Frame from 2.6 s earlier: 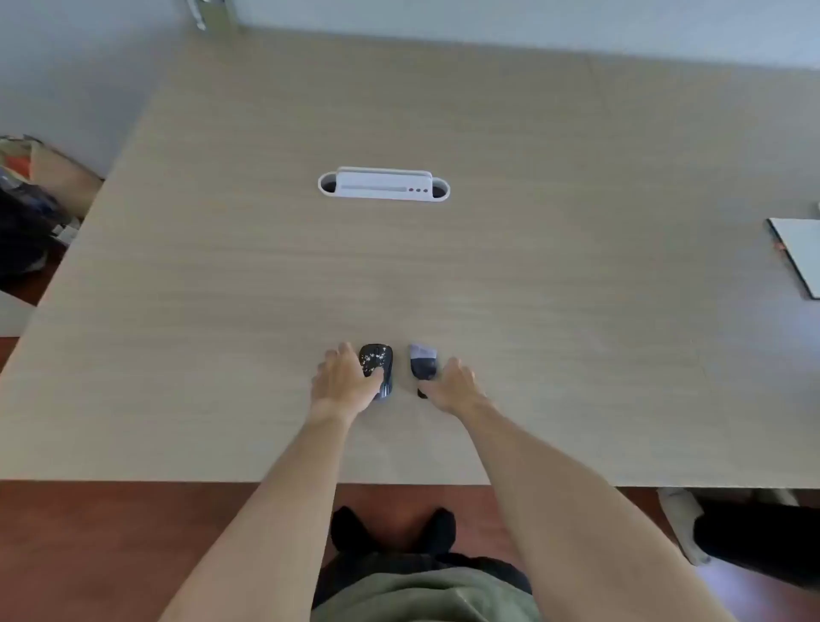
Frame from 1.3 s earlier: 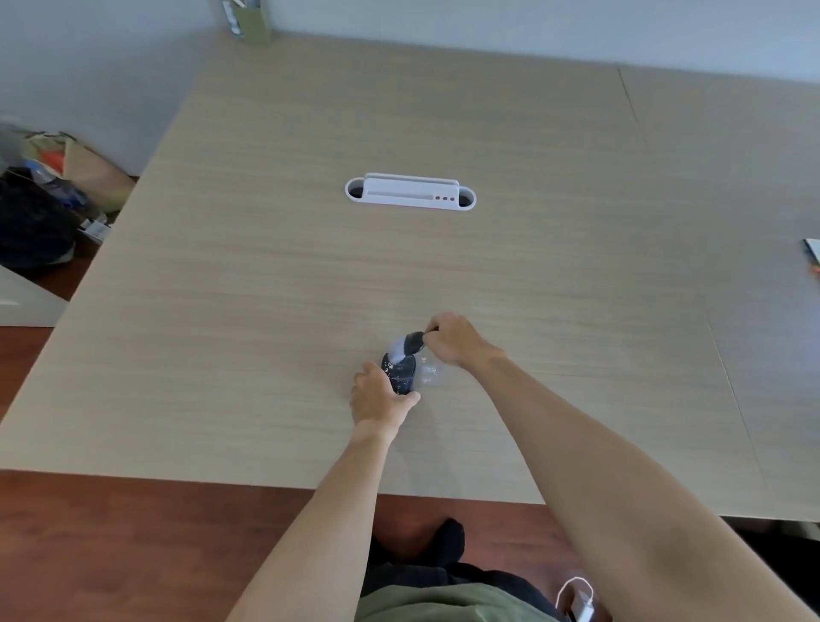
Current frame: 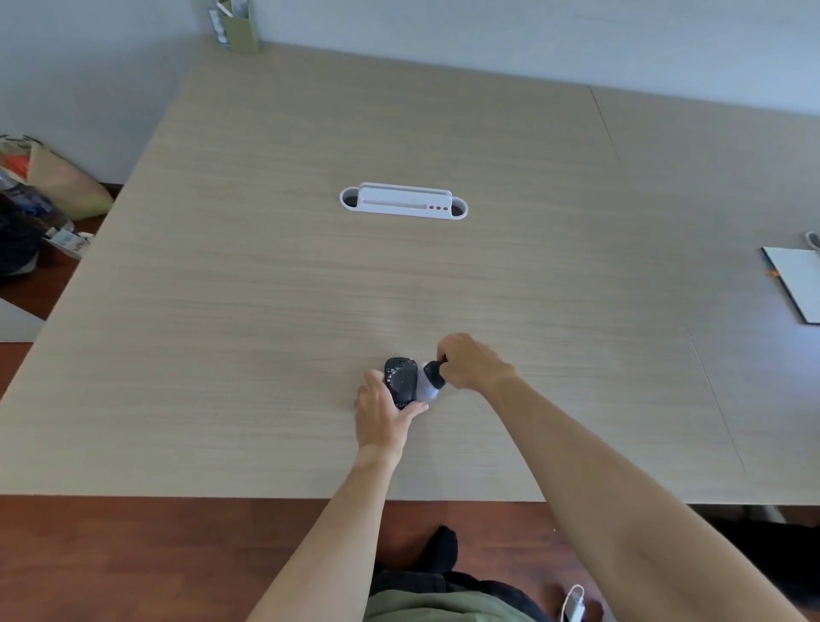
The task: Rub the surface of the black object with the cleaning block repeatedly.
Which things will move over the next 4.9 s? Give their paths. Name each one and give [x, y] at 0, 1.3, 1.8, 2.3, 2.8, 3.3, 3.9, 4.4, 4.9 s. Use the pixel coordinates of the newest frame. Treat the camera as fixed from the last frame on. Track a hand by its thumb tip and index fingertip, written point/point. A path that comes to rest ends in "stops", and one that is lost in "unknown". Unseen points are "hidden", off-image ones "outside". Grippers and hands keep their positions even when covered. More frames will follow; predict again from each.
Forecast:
small black brush with gray bristles: [433, 375] [405, 362] [424, 365] [429, 349] [405, 370] [438, 356] [443, 358] [420, 370] [440, 358]
left hand: [429, 406]/[388, 385] [428, 406]/[384, 381] [428, 407]/[389, 383] [431, 406]/[392, 389] [433, 404]/[397, 400] [431, 405]/[396, 393] [423, 403]/[394, 391] [398, 408]/[390, 369] [391, 408]/[392, 371]
right hand: [458, 368]/[444, 373] [433, 354]/[431, 353] [449, 360]/[447, 367] [449, 351]/[446, 356] [424, 366]/[422, 375] [457, 355]/[456, 362] [458, 360]/[460, 364] [445, 364]/[439, 371] [462, 352]/[455, 356]

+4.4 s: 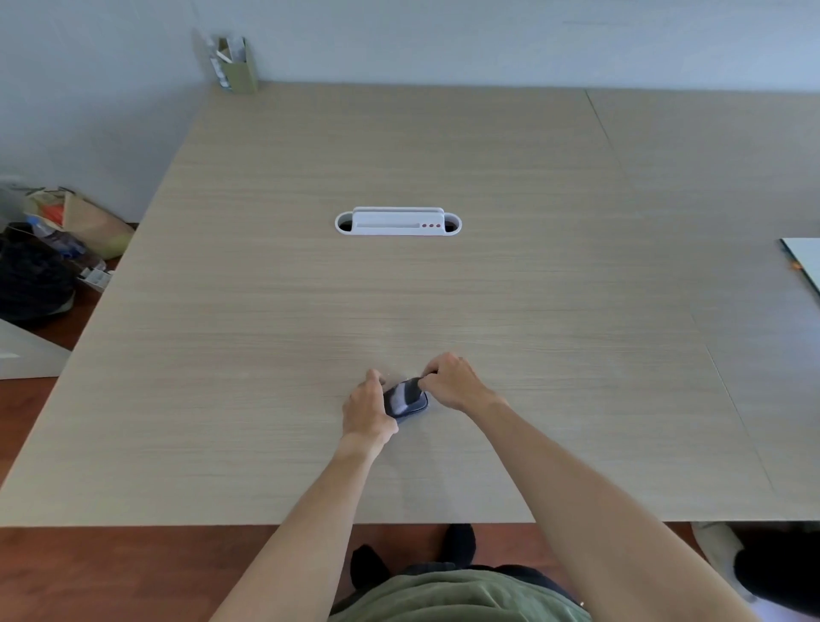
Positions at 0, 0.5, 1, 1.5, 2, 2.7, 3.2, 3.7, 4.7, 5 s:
small black brush with gray bristles: [411, 391] [431, 378] [417, 396] [436, 389] [414, 391] [434, 402] [433, 391] [411, 389] [406, 384] [402, 380]
left hand: [393, 430]/[384, 391] [386, 431]/[385, 393] [390, 433]/[387, 394] [385, 432]/[387, 395] [373, 428]/[388, 396] [422, 427]/[393, 391] [413, 425]/[389, 387] [416, 428]/[384, 377] [419, 435]/[382, 378] [414, 427]/[382, 395]
right hand: [435, 385]/[430, 391] [453, 371]/[447, 375] [440, 389]/[434, 392] [452, 384]/[447, 389] [435, 390]/[440, 398] [453, 399]/[451, 400] [452, 387]/[449, 394] [429, 387]/[426, 392] [425, 382]/[424, 390] [419, 380]/[421, 387]

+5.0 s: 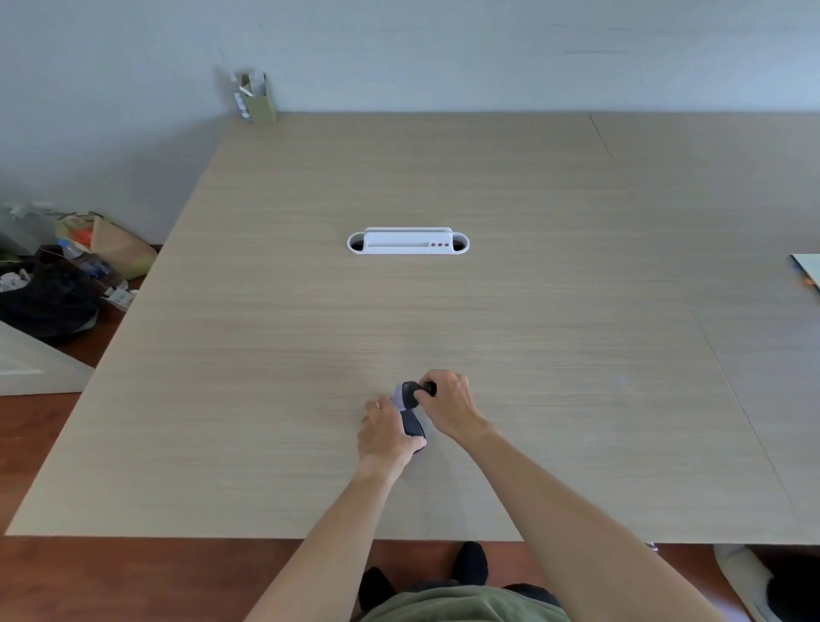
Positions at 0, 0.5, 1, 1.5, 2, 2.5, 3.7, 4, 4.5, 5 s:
small black brush with gray bristles: [411, 394] [424, 388] [416, 397] [416, 388] [419, 399] [416, 383] [438, 392] [433, 390] [406, 413] [443, 405]
left hand: [423, 441]/[391, 409] [424, 430]/[389, 413] [422, 436]/[402, 429] [425, 442]/[401, 422] [420, 446]/[390, 413] [418, 450]/[386, 404] [414, 448]/[396, 411] [418, 447]/[393, 410] [422, 447]/[387, 401] [417, 447]/[394, 404]
right hand: [428, 394]/[429, 401] [438, 386]/[439, 393] [433, 395]/[435, 405] [432, 392]/[435, 404] [440, 400]/[438, 410] [430, 382]/[433, 392] [455, 396]/[449, 398] [448, 392]/[447, 401] [415, 409]/[417, 416] [455, 406]/[452, 410]

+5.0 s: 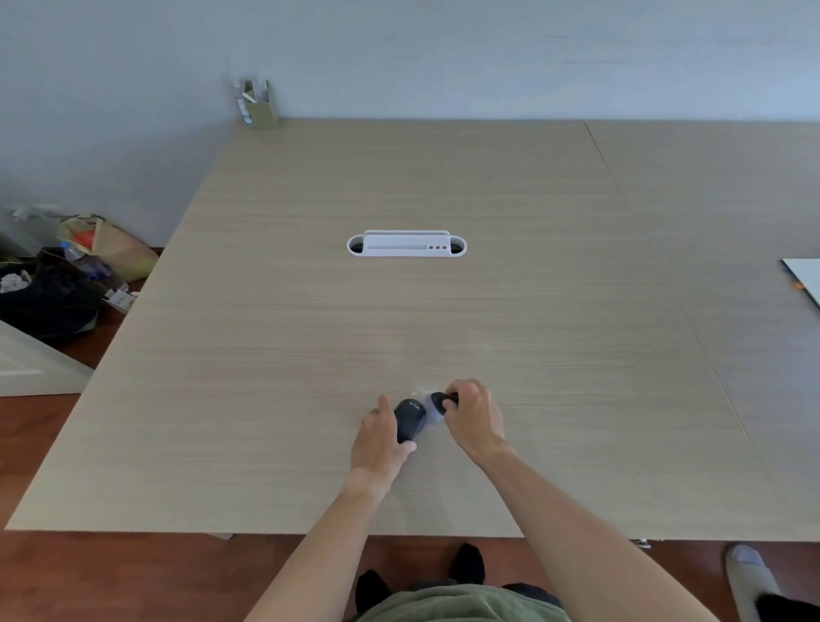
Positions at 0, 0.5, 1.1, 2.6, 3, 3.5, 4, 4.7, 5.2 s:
small black brush with gray bristles: [439, 403] [428, 417] [439, 407] [436, 419] [438, 425] [446, 410] [423, 411] [415, 410] [425, 392]
left hand: [414, 444]/[391, 402] [415, 452]/[396, 403] [397, 449]/[397, 415] [415, 448]/[401, 405] [401, 448]/[402, 406] [428, 448]/[408, 406] [424, 463]/[391, 392] stops
right hand: [451, 404]/[448, 407] [444, 410]/[439, 414] [452, 402]/[452, 408] [451, 409]/[445, 413] [452, 423]/[446, 422] [455, 406]/[458, 412] [439, 404]/[442, 413] [425, 401]/[430, 406] [440, 396]/[436, 402]

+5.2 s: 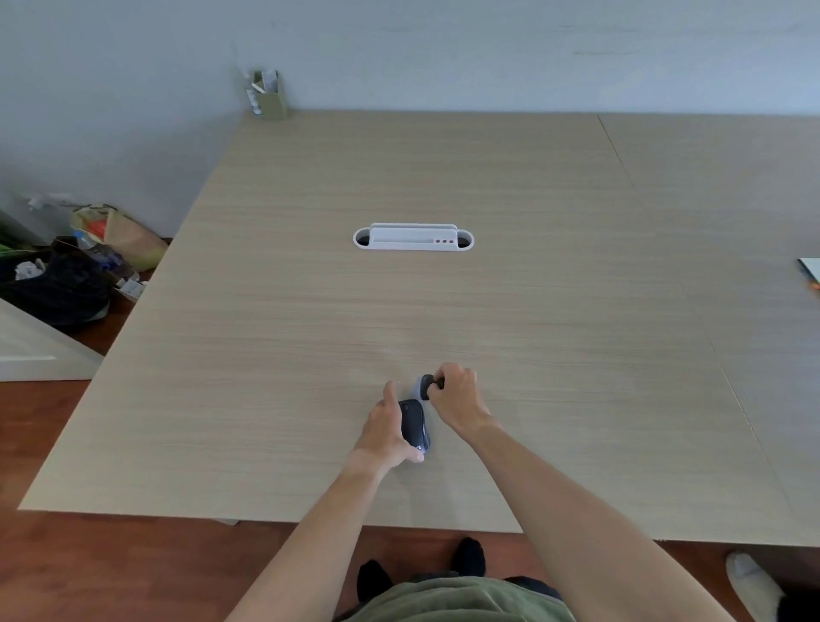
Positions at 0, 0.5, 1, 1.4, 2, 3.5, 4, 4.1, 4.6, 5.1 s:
small black brush with gray bristles: [428, 386] [426, 397] [439, 408] [440, 433] [431, 410] [437, 401] [435, 401] [434, 393] [423, 415] [454, 409]
left hand: [426, 460]/[396, 386] [424, 460]/[391, 377] [423, 459]/[403, 394] [420, 462]/[403, 393] [428, 458]/[399, 416] [431, 459]/[398, 426] [425, 453]/[394, 422] [424, 457]/[393, 422] [419, 469]/[395, 434] [410, 470]/[394, 441]
right hand: [444, 389]/[439, 396] [445, 394]/[441, 402] [461, 406]/[452, 406] [461, 425]/[450, 427] [451, 402]/[444, 407] [457, 400]/[449, 402] [451, 404]/[445, 410] [452, 397]/[446, 403] [444, 408]/[436, 412] [472, 408]/[465, 413]

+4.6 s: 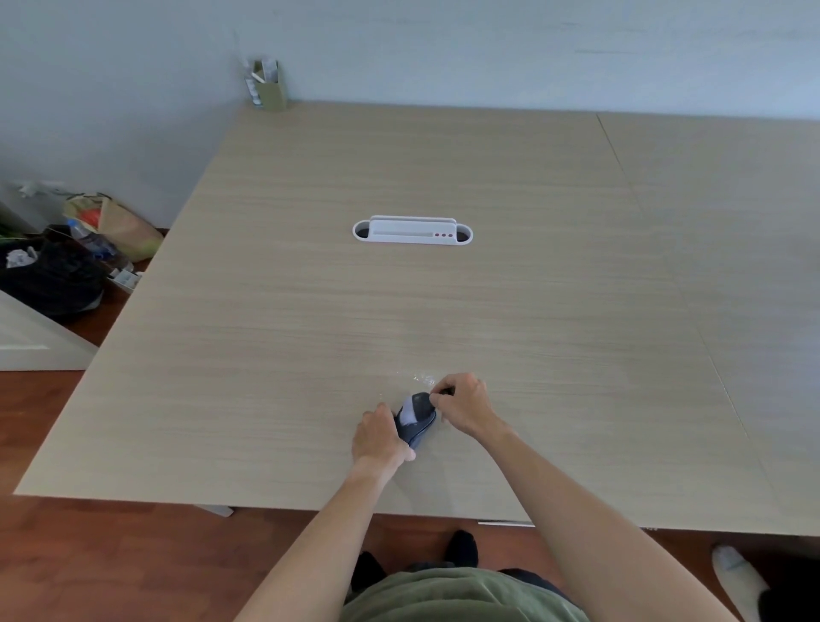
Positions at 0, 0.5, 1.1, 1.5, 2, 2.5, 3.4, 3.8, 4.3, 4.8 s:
small black brush with gray bristles: [422, 405] [452, 400] [415, 425] [431, 432] [434, 385] [425, 397] [415, 387] [443, 401] [435, 409] [446, 425]
left hand: [416, 457]/[393, 423] [408, 459]/[392, 430] [412, 453]/[390, 433] [411, 458]/[386, 436] [414, 455]/[386, 432] [414, 454]/[386, 428] [412, 456]/[386, 435] [412, 454]/[385, 435] [407, 444]/[405, 394] [405, 445]/[412, 396]
right hand: [442, 398]/[434, 402] [470, 398]/[462, 404] [431, 413]/[423, 416] [448, 428]/[438, 426] [447, 388]/[439, 392] [448, 389]/[433, 392] [443, 384]/[432, 393] [465, 411]/[459, 416] [452, 417]/[448, 423] [463, 435]/[458, 441]

